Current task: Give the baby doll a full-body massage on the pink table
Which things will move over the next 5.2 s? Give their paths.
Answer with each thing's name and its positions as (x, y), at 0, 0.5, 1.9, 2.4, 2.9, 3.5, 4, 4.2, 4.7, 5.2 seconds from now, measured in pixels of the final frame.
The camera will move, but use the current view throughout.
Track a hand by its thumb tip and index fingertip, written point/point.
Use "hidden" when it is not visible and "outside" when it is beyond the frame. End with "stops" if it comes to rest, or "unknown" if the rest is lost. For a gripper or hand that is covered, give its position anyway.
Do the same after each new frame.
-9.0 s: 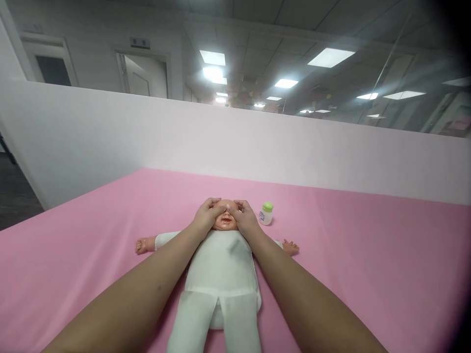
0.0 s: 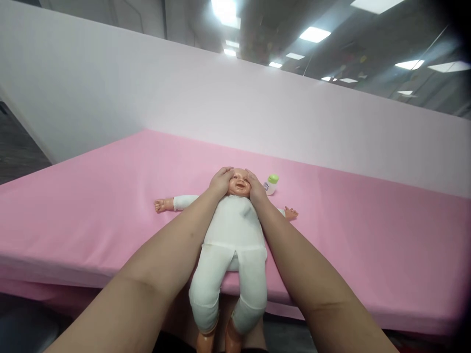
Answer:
baby doll in white outfit: (234, 235) (232, 235) (230, 242) (229, 232) (229, 231) (232, 232) (231, 231) (231, 231) (231, 227) (230, 225)
left hand: (234, 172)/(235, 170) (226, 174)/(228, 170) (233, 176)/(231, 174) (237, 174)/(231, 166) (230, 172)/(229, 166) (236, 175)/(232, 166) (234, 177)/(229, 168) (238, 190)/(231, 169) (236, 182)/(231, 180) (227, 174)/(228, 182)
right hand: (246, 174)/(245, 170) (247, 176)/(244, 169) (243, 178)/(244, 170) (242, 175)/(245, 168) (246, 175)/(244, 168) (241, 175)/(246, 170) (245, 178)/(246, 172) (240, 190)/(247, 170) (238, 184)/(241, 179) (245, 183)/(242, 178)

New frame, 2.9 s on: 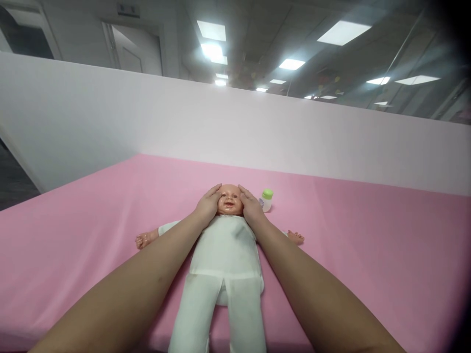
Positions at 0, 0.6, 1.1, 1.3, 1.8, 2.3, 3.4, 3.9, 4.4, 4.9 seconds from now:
left hand: (222, 191)/(222, 184) (228, 193)/(225, 184) (226, 196)/(221, 186) (231, 210)/(223, 187) (228, 201)/(224, 199) (218, 193)/(221, 201) (219, 193)/(223, 199) (229, 202)/(224, 198) (218, 193)/(222, 200) (227, 200)/(222, 198)
right hand: (240, 193)/(238, 185) (233, 193)/(240, 187) (239, 196)/(240, 189) (233, 209)/(240, 187) (231, 203)/(235, 197) (239, 201)/(236, 195) (239, 199)/(238, 194) (231, 203)/(240, 198) (243, 195)/(238, 199) (231, 202)/(235, 198)

